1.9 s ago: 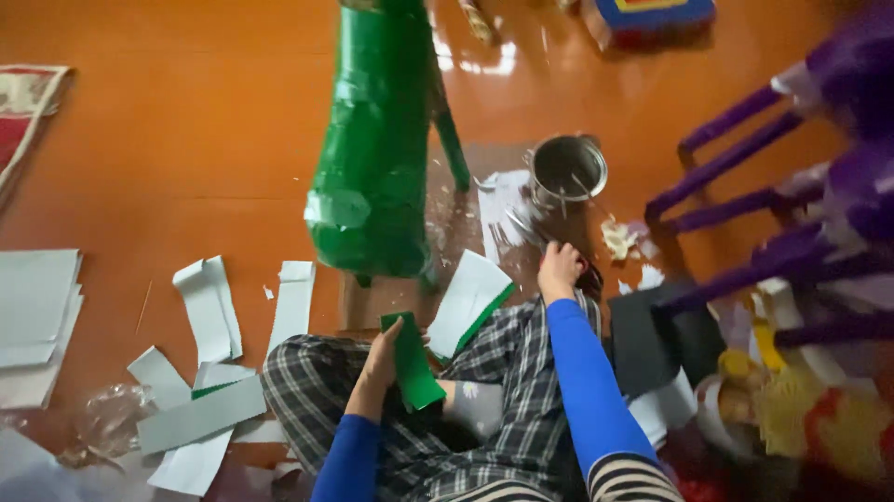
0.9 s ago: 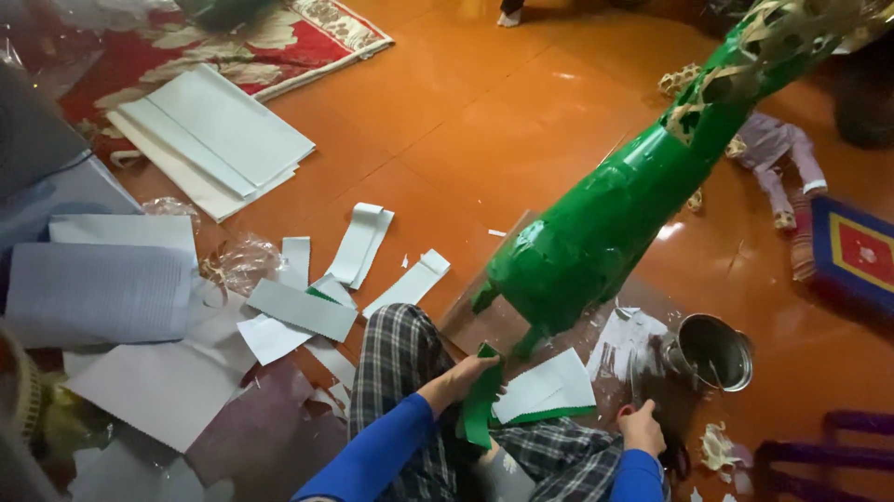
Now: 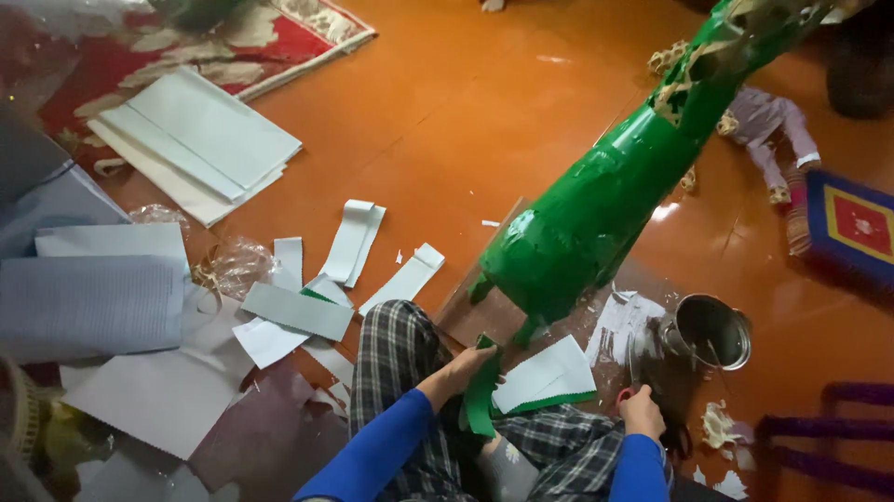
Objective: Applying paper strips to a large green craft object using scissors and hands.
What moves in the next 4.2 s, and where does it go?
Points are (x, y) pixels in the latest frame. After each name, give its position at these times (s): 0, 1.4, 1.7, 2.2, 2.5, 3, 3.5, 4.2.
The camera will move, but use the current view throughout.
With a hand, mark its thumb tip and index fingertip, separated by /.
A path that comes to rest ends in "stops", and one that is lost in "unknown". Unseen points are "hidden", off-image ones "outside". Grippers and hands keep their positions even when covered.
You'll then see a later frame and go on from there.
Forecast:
right hand: (629, 402)/(640, 396) (636, 387)/(652, 377) (636, 385)/(651, 375) (631, 389)/(642, 382) (634, 394)/(645, 381) (630, 392)/(637, 381) stops

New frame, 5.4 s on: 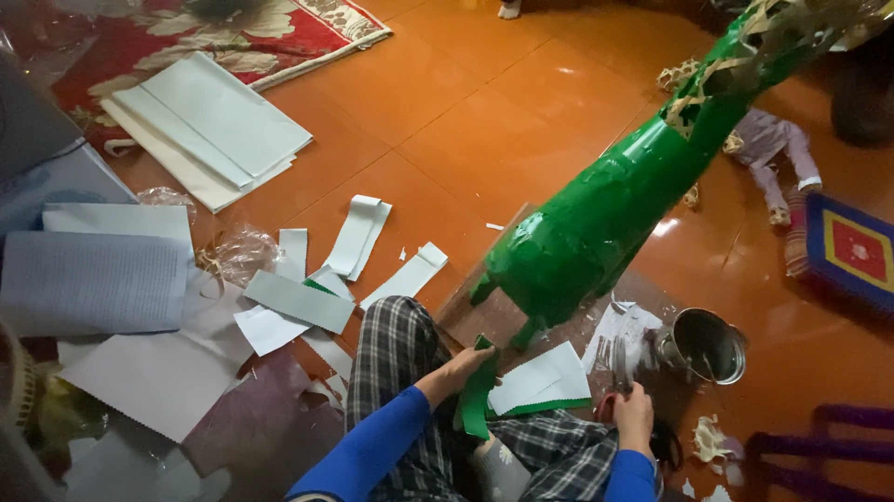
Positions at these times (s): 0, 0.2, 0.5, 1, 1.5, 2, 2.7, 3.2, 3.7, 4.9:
red-handled scissors: (619, 385) (612, 392) (612, 392) (612, 392) (612, 392) (608, 394) (614, 390) (612, 429) (549, 405) (596, 416)
left hand: (499, 347)/(501, 362) (499, 349)/(500, 363) (497, 345)/(494, 355) (498, 347)/(499, 361) (498, 352)/(501, 371) (498, 351)/(499, 366) (495, 354)/(492, 352) (492, 349)/(489, 348) (496, 345)/(493, 349) (499, 351)/(499, 356)
right hand: (619, 392)/(630, 381) (649, 374)/(658, 357) (809, 394)/(826, 366) (625, 387)/(635, 399) (621, 406)/(626, 411) (603, 412)/(621, 415) (611, 409)/(630, 411) (602, 430)/(600, 407) (535, 411)/(537, 398) (599, 422)/(590, 393)

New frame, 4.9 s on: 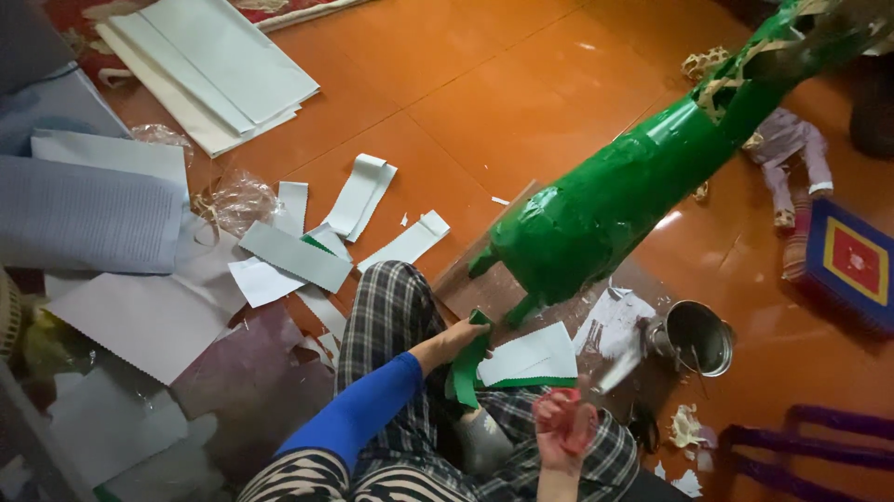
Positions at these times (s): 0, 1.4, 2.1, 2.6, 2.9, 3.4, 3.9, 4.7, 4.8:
red-handled scissors: (587, 397) (551, 486) (578, 488) (579, 484) (580, 480) (586, 455) (617, 391) (520, 380) (517, 379)
green paper strip with white backing: (468, 361) (468, 364) (469, 362) (466, 364) (464, 362) (462, 362) (468, 362) (465, 386) (463, 388)
left hand: (493, 326)/(491, 331) (495, 333)/(494, 334) (495, 332)/(495, 332) (493, 332)/(492, 332) (491, 331)/(491, 331) (488, 332)/(487, 333) (489, 329)/(490, 336) (504, 378)/(514, 383) (504, 387)/(504, 402)
right hand: (584, 402)/(578, 374) (441, 483)/(446, 439) (641, 468)/(629, 451) unknown

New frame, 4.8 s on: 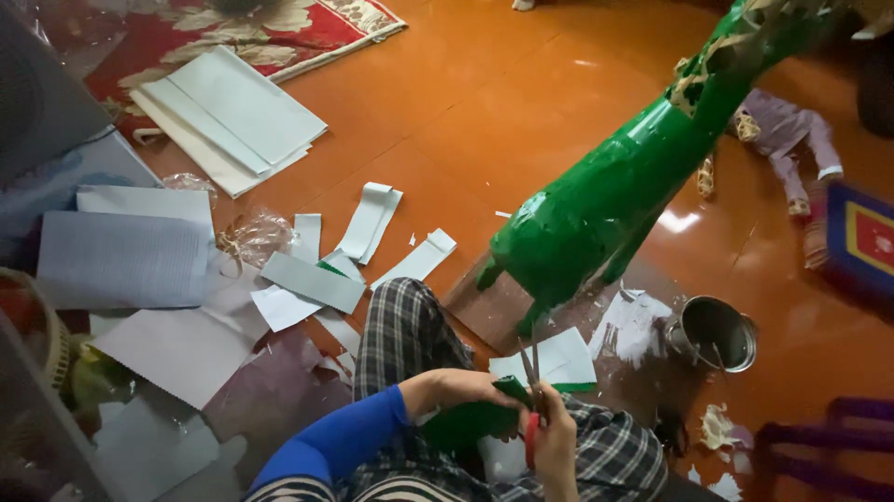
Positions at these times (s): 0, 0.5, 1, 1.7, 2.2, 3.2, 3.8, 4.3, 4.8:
red-handled scissors: (535, 399) (571, 393) (528, 393) (498, 397) (508, 389) (489, 372) (478, 384) (553, 368) (558, 374)
green paper strip with white backing: (482, 411) (499, 405) (489, 366) (467, 361) (443, 303) (439, 340) (435, 339) (443, 354) (495, 387)
left hand: (522, 409)/(525, 424) (505, 418)/(504, 423) (497, 348)/(509, 347) (463, 328)/(461, 317) (439, 284)/(434, 265) (441, 341)/(458, 313) (437, 337)/(456, 315) (444, 349)/(464, 325) (479, 392)/(503, 364)
right hand: (522, 408)/(532, 385) (539, 401)/(556, 384) (497, 395)/(510, 378) (478, 397)/(487, 376) (495, 402)/(492, 370) (529, 386)/(460, 380) (496, 382)/(458, 387) (555, 390)/(526, 361) (520, 385)/(537, 369)

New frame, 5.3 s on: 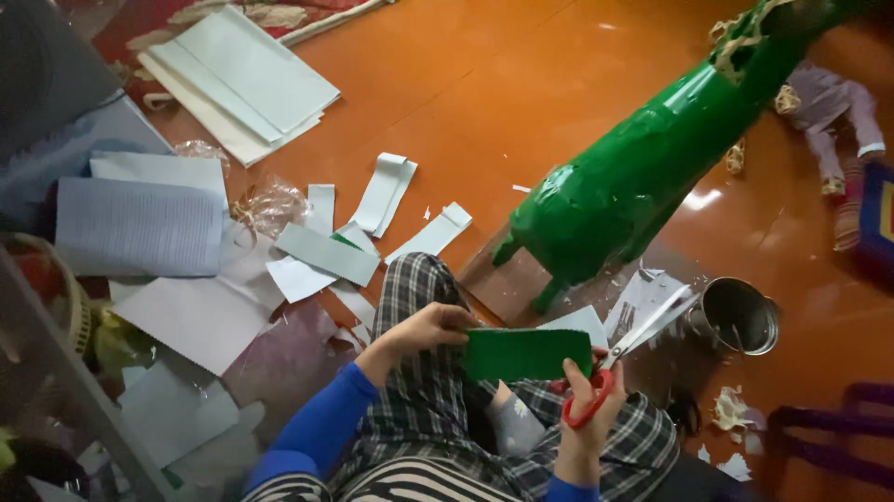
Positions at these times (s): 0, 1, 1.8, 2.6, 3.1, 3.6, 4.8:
red-handled scissors: (612, 357) (491, 378) (500, 351) (505, 364) (498, 364) (494, 381) outside
green paper strip with white backing: (527, 354) (445, 295) (436, 280) (455, 312) (452, 315) (449, 301) (511, 354)
left hand: (469, 339)/(479, 329) (451, 275)/(455, 282) (441, 266)/(448, 268) (456, 315)/(449, 325) (455, 317)/(444, 331) (448, 281)/(450, 290) (532, 336)/(511, 337)
right hand: (570, 359)/(591, 352) (475, 390)/(484, 366) (510, 375)/(481, 359) (519, 369)/(484, 379) (528, 370)/(479, 379) (477, 382)/(482, 382) (648, 453)/(650, 446)

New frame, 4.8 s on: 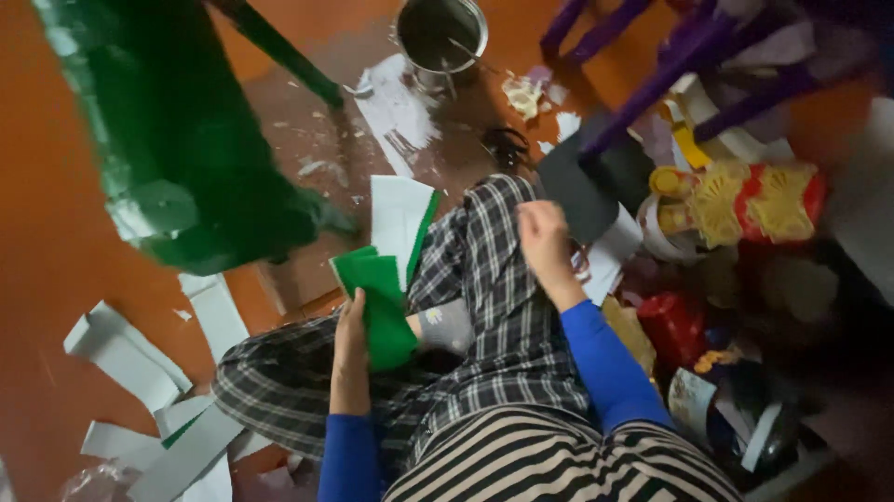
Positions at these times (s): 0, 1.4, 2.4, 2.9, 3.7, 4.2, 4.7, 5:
green paper strip with white backing: (376, 307) (379, 290) (395, 302) (396, 319) (406, 313) (408, 309) (414, 305) (409, 288)
left hand: (363, 284)/(362, 291) (367, 266)/(379, 258) (390, 285)/(409, 281) (393, 301)/(414, 289) (402, 304)/(424, 297) (407, 301)/(424, 295) (415, 301)/(424, 287) (401, 313)/(402, 289)
right hand: (519, 216)/(515, 210) (425, 225)/(430, 219) (412, 258)/(409, 247) (408, 269)/(404, 253) (419, 260)/(416, 249) (421, 260)/(419, 248) (427, 253)/(424, 242) (434, 242)/(430, 234)

